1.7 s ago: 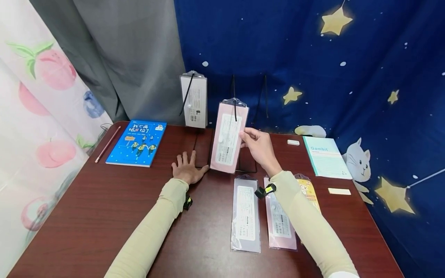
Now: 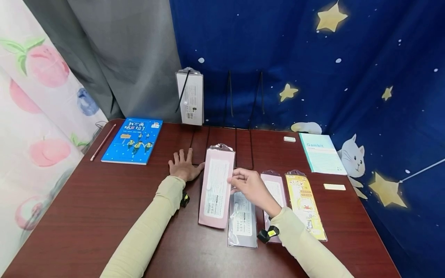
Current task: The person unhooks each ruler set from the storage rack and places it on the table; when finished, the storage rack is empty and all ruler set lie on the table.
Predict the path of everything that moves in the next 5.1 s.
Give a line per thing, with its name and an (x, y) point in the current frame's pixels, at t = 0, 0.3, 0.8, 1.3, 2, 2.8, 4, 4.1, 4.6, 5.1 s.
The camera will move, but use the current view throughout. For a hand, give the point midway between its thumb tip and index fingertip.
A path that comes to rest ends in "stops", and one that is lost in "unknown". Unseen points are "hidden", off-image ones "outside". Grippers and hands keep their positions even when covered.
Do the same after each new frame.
pink ruler set with white label: (217, 188) (214, 198) (211, 210) stops
white ruler set with barcode: (191, 98) (191, 98) (191, 98) (191, 98) (191, 98) (191, 98) (190, 105) (190, 106) (190, 113) (189, 123)
right hand: (225, 180) (220, 189) (216, 199) (217, 201) (243, 158) (242, 158) unknown

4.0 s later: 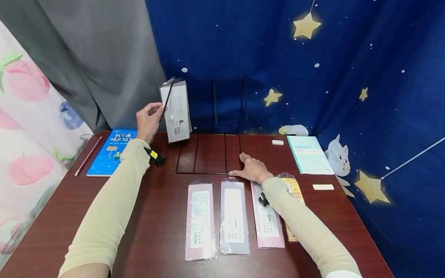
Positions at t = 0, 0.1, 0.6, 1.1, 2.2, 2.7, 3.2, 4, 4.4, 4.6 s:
white ruler set with barcode: (176, 113) (176, 113) (176, 121) (175, 131) (171, 148) (167, 159) (166, 170) (164, 212) (163, 218) (162, 219)
left hand: (161, 105) (161, 105) (160, 112) (159, 121) (154, 139) (149, 149) (148, 158) (151, 194) (151, 203) (150, 204)

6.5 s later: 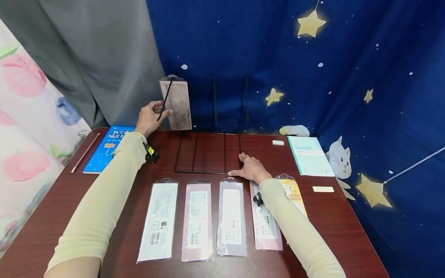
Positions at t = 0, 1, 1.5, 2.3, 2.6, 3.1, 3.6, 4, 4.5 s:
beige ruler set in clear sleeve: (177, 104) (177, 107) (176, 115) (173, 128) (173, 135) (170, 147) (164, 158) (156, 167) (117, 210)
left hand: (162, 105) (167, 106) (165, 113) (160, 125) (159, 132) (156, 143) (150, 153) (140, 158) (107, 192)

